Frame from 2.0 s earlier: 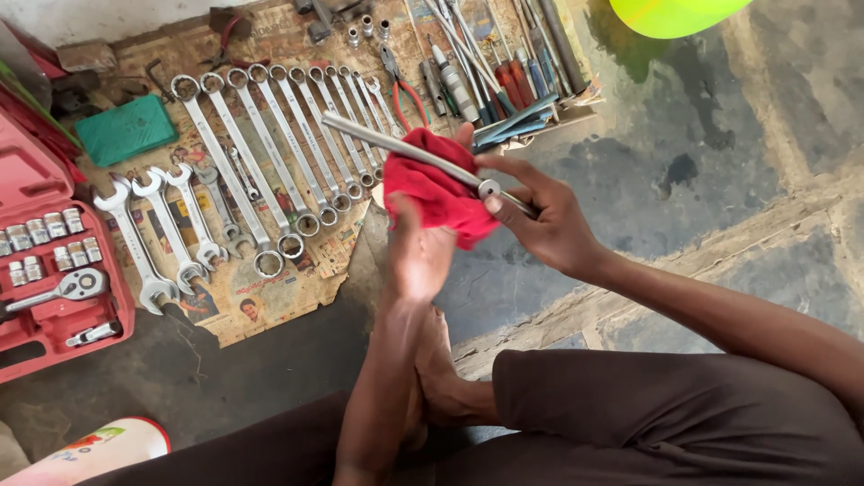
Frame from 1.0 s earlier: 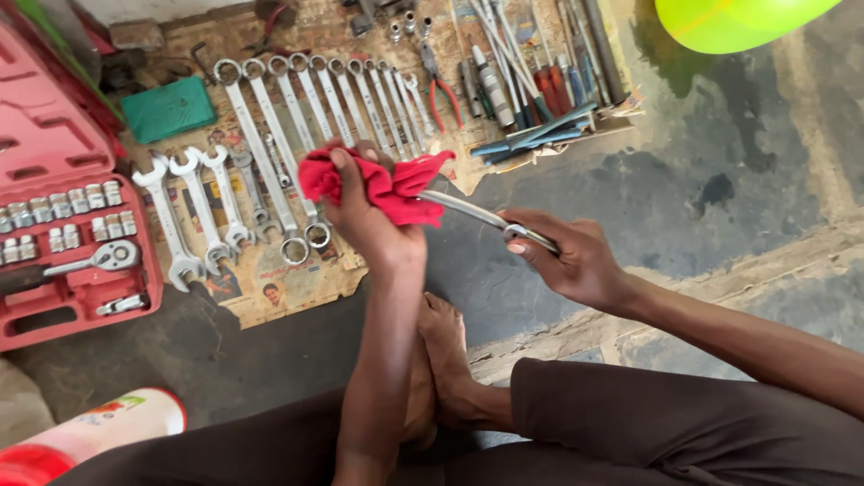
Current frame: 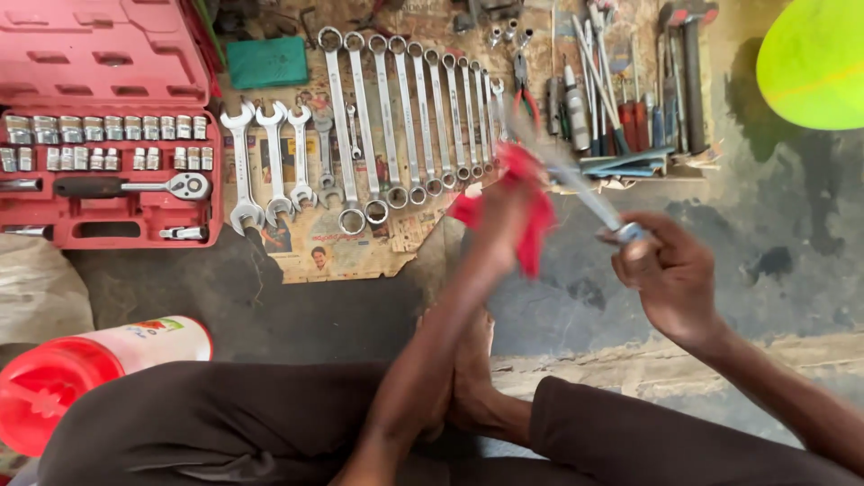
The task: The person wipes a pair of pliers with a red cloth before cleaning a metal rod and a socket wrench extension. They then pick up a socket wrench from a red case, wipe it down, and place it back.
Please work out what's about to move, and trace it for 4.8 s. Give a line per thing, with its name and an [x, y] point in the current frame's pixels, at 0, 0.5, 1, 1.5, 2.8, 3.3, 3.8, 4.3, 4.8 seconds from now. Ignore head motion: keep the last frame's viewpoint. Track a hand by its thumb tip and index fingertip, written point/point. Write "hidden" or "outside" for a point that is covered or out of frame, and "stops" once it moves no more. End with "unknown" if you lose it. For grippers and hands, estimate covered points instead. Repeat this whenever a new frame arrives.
red cloth: [520, 205] [565, 222] [571, 225] [534, 196] hidden hidden hidden [567, 247] [557, 253]
chrome sliding T-handle bar: [574, 182] [578, 150] [549, 188] [567, 190] [553, 88] [263, 184] [67, 250] [93, 227] [91, 220]
left hand: [524, 178]/[529, 182] [539, 202]/[581, 194] [594, 202]/[590, 183] [538, 165]/[531, 154] [606, 130]/[603, 128] unknown
right hand: [619, 253]/[607, 227] [620, 213]/[604, 193] [603, 243]/[605, 207] [606, 241]/[611, 207] unknown

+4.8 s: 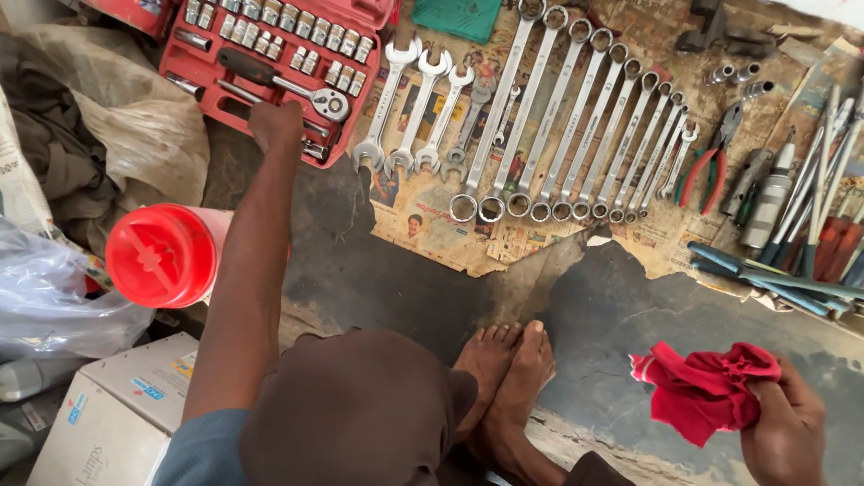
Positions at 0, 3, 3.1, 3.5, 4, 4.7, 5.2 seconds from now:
red cloth: [705, 389] hidden [699, 346] [644, 387] [717, 380] [686, 308] [700, 274]
chrome sliding T-handle bar: [273, 109] [290, 139] [306, 112] stops
left hand: [291, 104]/[283, 116] [312, 192]/[291, 157] [355, 194]/[343, 167] [500, 407]/[533, 400] [711, 350]/[714, 359] [718, 285]/[737, 277] [751, 237]/[758, 255]

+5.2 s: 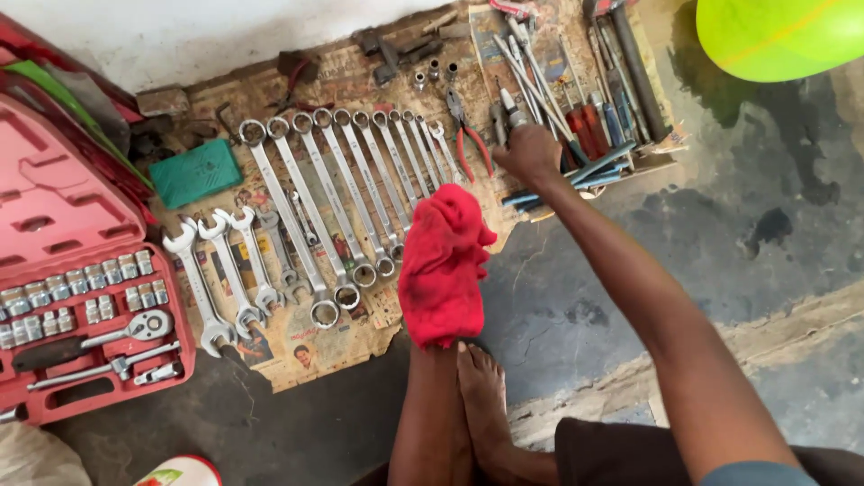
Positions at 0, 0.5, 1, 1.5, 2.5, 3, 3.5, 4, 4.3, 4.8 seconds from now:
red cloth: [444, 265] [542, 267] [483, 287] [533, 280] [499, 288] [536, 282] [504, 286] [528, 333] [534, 333] [564, 300]
dark tubular socket wrench: [498, 127] [526, 200] [517, 251] [521, 188] [537, 203] [523, 186] [548, 207] [575, 230] [588, 209] [603, 207]
left hand: [444, 219]/[465, 220] [526, 246]/[525, 230] [470, 238]/[509, 244] [512, 247]/[526, 239] [488, 222]/[514, 218] [507, 234]/[526, 243] [500, 235]/[527, 264] [530, 241]/[562, 266] [584, 261]/[603, 287] [595, 300]/[599, 273]
right hand: [496, 148]/[518, 147] [551, 271]/[558, 251] [524, 306]/[538, 299] [551, 291]/[562, 269] [562, 292]/[580, 264] [572, 298]/[571, 280] [550, 314]/[549, 305] [566, 274]/[552, 233] [591, 229]/[581, 218] [597, 234]/[599, 220]

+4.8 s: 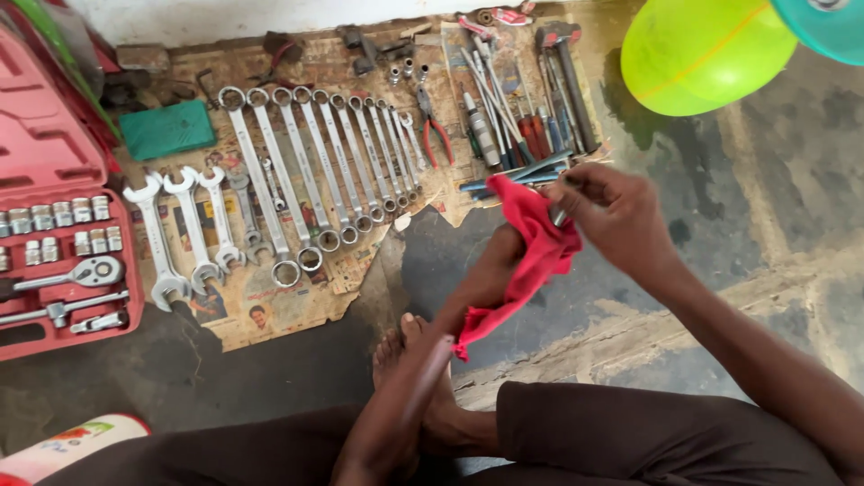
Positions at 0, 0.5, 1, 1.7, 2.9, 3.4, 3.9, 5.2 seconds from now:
red cloth: [529, 257] [499, 281] [516, 264] [517, 264] [514, 273] [512, 274] [502, 267] [491, 258]
dark tubular socket wrench: [558, 212] [583, 222] [555, 199] [574, 181] [511, 177] [447, 96] [446, 112] [438, 102]
left hand: [555, 253]/[558, 235] [535, 246]/[531, 210] [540, 224]/[543, 200] [540, 218]/[550, 210] [529, 218]/[551, 238] [525, 223]/[542, 238] [508, 220]/[526, 227] [490, 215]/[502, 226]
right hand: [559, 190]/[560, 183] [578, 173]/[564, 170] [545, 190]/[539, 185] [602, 151]/[587, 148] [551, 189]/[544, 195] [453, 102]/[465, 103] [441, 120]/[463, 124] [490, 156]/[473, 125]

